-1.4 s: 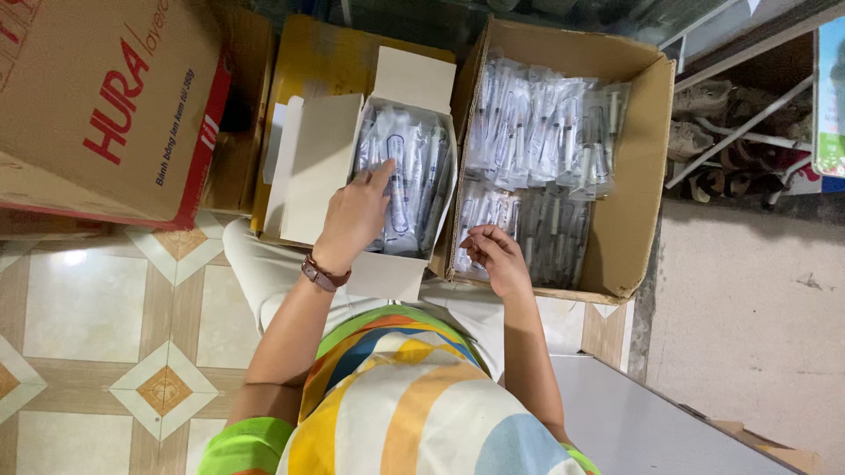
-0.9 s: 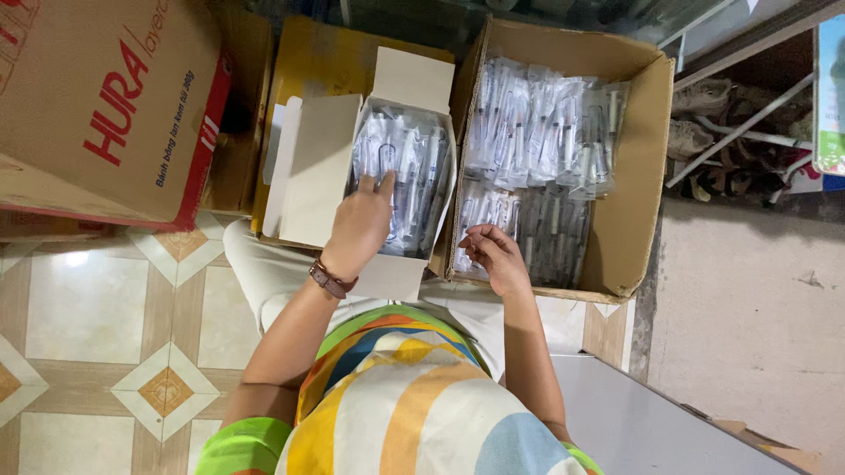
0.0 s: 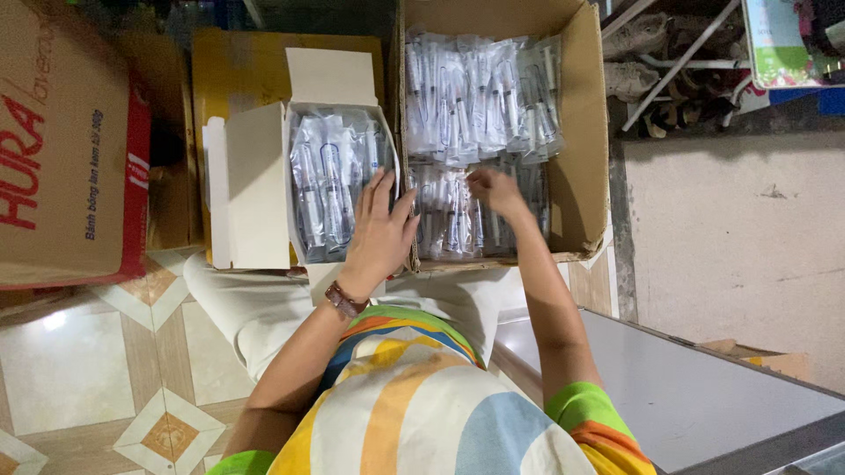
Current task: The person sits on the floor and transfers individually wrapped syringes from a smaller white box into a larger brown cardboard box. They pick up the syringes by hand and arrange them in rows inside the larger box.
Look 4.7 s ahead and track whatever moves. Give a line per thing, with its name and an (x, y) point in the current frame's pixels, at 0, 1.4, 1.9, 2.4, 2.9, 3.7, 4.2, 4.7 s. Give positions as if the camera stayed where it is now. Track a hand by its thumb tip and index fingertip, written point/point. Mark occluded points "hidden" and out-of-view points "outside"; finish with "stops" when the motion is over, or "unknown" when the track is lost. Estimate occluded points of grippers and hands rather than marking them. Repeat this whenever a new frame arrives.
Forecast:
wrapped syringe: hidden (487, 274) (335, 191) (301, 147) (357, 163) (343, 174) (357, 173) (355, 176)
left hand: (416, 218)/(414, 189) (443, 261)/(463, 236) (359, 194)/(356, 178) (342, 183)/(331, 167) (359, 204)/(341, 159) (355, 207)/(339, 172) (371, 218)/(351, 180) (383, 213)/(375, 180)
right hand: (470, 186)/(471, 180) (497, 263)/(490, 265) (452, 229)/(448, 231) (440, 227)/(434, 229) (437, 229)/(430, 229) (438, 229)/(431, 228) (441, 227)/(435, 226) (481, 190)/(479, 186)

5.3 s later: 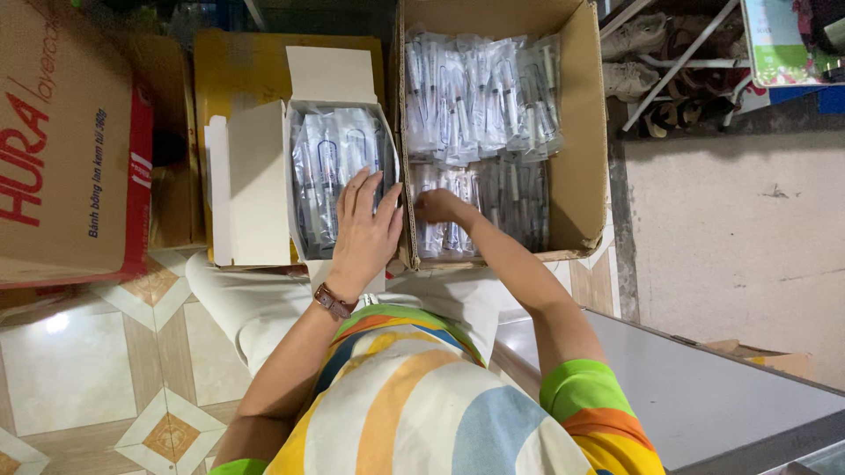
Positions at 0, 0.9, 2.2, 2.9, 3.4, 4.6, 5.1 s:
wrapped syringe: hidden (433, 221) (393, 197) (378, 179) (379, 175) (375, 167) (375, 167)
left hand: (399, 211)/(397, 185) (342, 198)/(343, 181) (388, 197)/(387, 170) (369, 178)/(373, 151) (385, 203)/(388, 174) (385, 191)/(382, 152) (411, 215)/(398, 169)
right hand: (412, 212)/(420, 215) (422, 212)/(418, 200) (402, 221)/(395, 180) (434, 246)/(420, 210) (438, 236)/(427, 211) (463, 216)/(454, 195) (437, 197)/(438, 190)

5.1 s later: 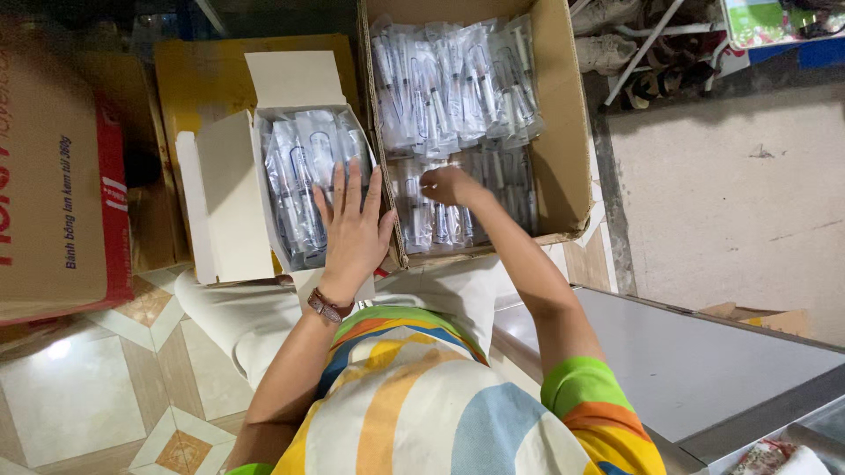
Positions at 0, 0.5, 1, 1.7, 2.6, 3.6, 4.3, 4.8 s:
wrapped syringe: hidden (417, 208) (420, 194) (394, 220) (275, 177) stops
left hand: (395, 214)/(377, 168) (389, 214)/(376, 170) (388, 213)/(374, 170) (374, 231)/(364, 195) (253, 200)/(251, 176) (309, 199)/(283, 163) (385, 207)/(384, 177) (390, 215)/(387, 186)
right hand: (423, 191)/(423, 184) (412, 213)/(425, 204) (431, 202)/(430, 191) (403, 236)/(396, 217) (308, 206)/(285, 191) (383, 195)/(364, 183) (436, 195)/(436, 187) (421, 194)/(442, 179)

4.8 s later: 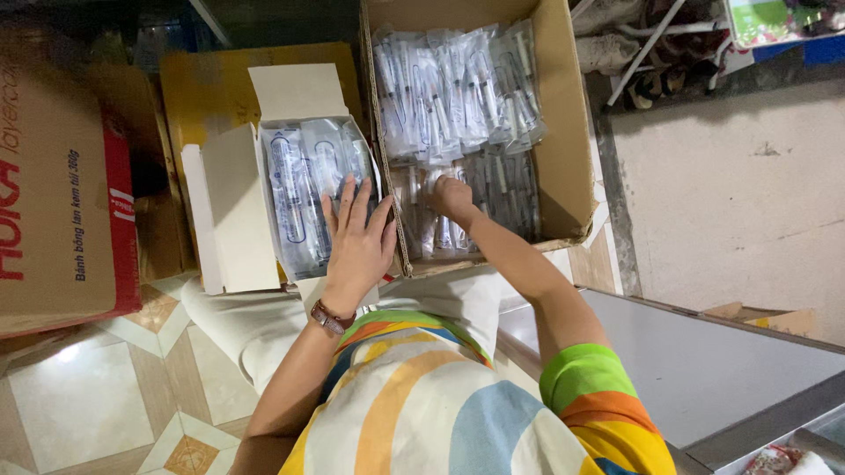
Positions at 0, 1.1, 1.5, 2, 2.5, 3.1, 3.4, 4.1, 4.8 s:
wrapped syringe: (429, 211) (405, 205) (302, 196) (292, 198) (305, 196) stops
wrapped syringe: hidden hidden hidden hidden hidden hidden hidden (423, 216) (435, 195)
left hand: (393, 226)/(389, 197) (411, 248)/(399, 209) (327, 210)/(288, 169) (306, 203)/(281, 167) (330, 214)/(322, 178) (326, 197)/(312, 159) (331, 198)/(317, 161) (384, 225)/(378, 198) (379, 225)/(374, 200)
right hand: (424, 200)/(445, 185) (422, 206)/(430, 206) (391, 230)/(389, 225) (402, 239)/(403, 235) (404, 241)/(404, 236) (428, 220)/(427, 217) (464, 195)/(459, 194) (415, 203)/(429, 192) (433, 198)/(433, 190)

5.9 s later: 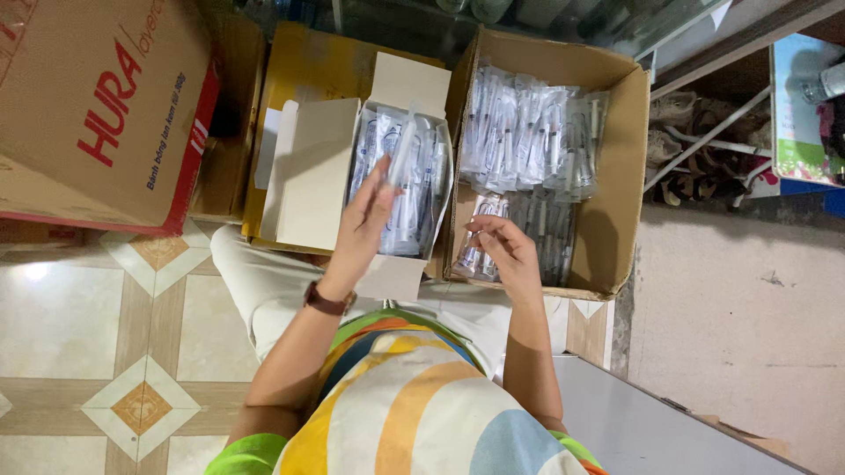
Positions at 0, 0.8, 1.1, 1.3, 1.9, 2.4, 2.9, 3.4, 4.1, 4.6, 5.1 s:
wrapped syringe: (400, 165) (418, 178) (423, 181) (423, 180) (422, 180) (422, 180) (422, 180) (422, 180) (422, 180) hidden hidden
wrapped syringe: hidden hidden hidden hidden hidden (481, 234) (482, 229) (500, 216) (445, 231) (396, 177) (404, 185)
left hand: (387, 194)/(381, 157) (404, 186)/(428, 169) (419, 211)/(427, 183) (411, 212)/(425, 176) (455, 236)/(430, 183) (467, 230)/(469, 196) (457, 228)/(456, 200) (453, 220)/(456, 197) (436, 234)/(437, 205) (392, 181)/(400, 154) (404, 190)/(412, 166)
right hand: (484, 235)/(477, 221) (490, 239)/(482, 227) (487, 237)/(479, 226) (487, 238)/(478, 227) (510, 210)/(506, 203) (475, 227)/(486, 228) (468, 227)/(480, 230) (496, 223)/(498, 215) (452, 259)/(453, 240) (465, 254)/(458, 246) (468, 255)/(462, 245)

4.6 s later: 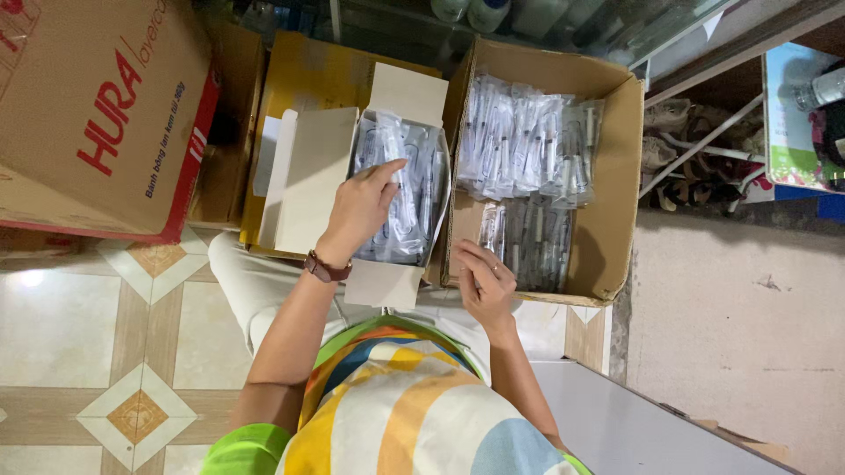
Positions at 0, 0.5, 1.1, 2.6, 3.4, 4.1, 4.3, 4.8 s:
wrapped syringe: hidden hidden hidden (514, 238) (523, 228) (517, 217) (491, 218) (462, 201)
left hand: (395, 189)/(402, 163) (406, 197)/(414, 174) (421, 210)/(412, 164) (466, 230)/(468, 211) (429, 168)/(439, 159) (345, 153)/(353, 139) (313, 156)/(316, 143) (341, 172)/(344, 159)
right hand: (467, 260)/(460, 252) (470, 260)/(464, 251) (494, 237)/(489, 230) (515, 229)/(522, 226) (521, 230)/(530, 217) (515, 222)/(525, 210) (498, 211)/(508, 194) (467, 195)/(475, 175)

